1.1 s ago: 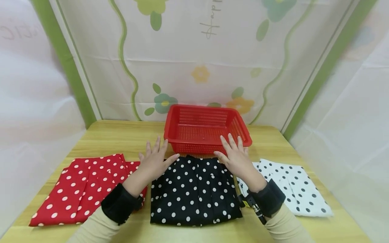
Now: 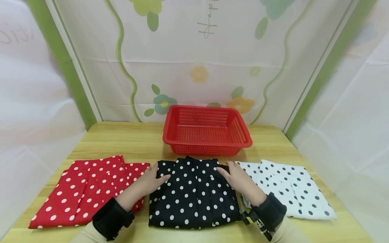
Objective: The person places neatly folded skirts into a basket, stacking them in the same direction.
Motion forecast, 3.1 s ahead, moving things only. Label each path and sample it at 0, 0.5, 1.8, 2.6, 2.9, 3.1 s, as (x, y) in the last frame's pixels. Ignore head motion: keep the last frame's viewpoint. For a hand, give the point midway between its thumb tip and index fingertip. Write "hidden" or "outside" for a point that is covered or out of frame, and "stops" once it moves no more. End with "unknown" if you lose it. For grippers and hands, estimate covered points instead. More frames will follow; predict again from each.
black polka-dot skirt: (193, 193) (193, 193) (195, 191) (200, 183) (203, 178) (204, 177)
left hand: (162, 172) (158, 179) (158, 178) (160, 169) (162, 165) (163, 165)
right hand: (222, 166) (226, 174) (230, 172) (241, 166) stops

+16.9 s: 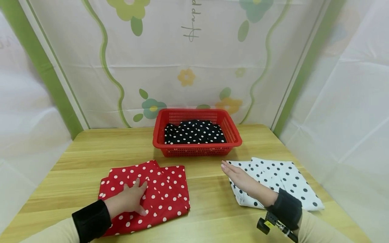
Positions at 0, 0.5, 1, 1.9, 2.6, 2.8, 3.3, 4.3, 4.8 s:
red polka-dot skirt: (145, 196) (153, 195) (159, 194) (173, 193) (186, 193) (186, 193) (186, 193) (191, 194) (191, 192)
left hand: (145, 200) (151, 200) (158, 198) (172, 198) (185, 198) (186, 198) unknown

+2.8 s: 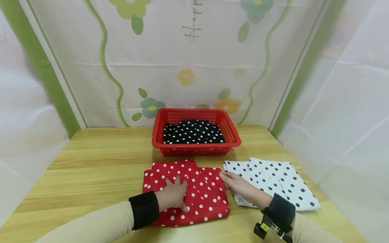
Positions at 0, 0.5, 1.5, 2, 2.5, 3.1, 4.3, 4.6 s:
red polka-dot skirt: (185, 192) (185, 193) (190, 194) (190, 191) (190, 189) (191, 185) (193, 168) (196, 162)
right hand: (221, 177) (224, 180) (224, 183) (228, 178) (229, 175) (233, 170) (236, 156) (235, 151)

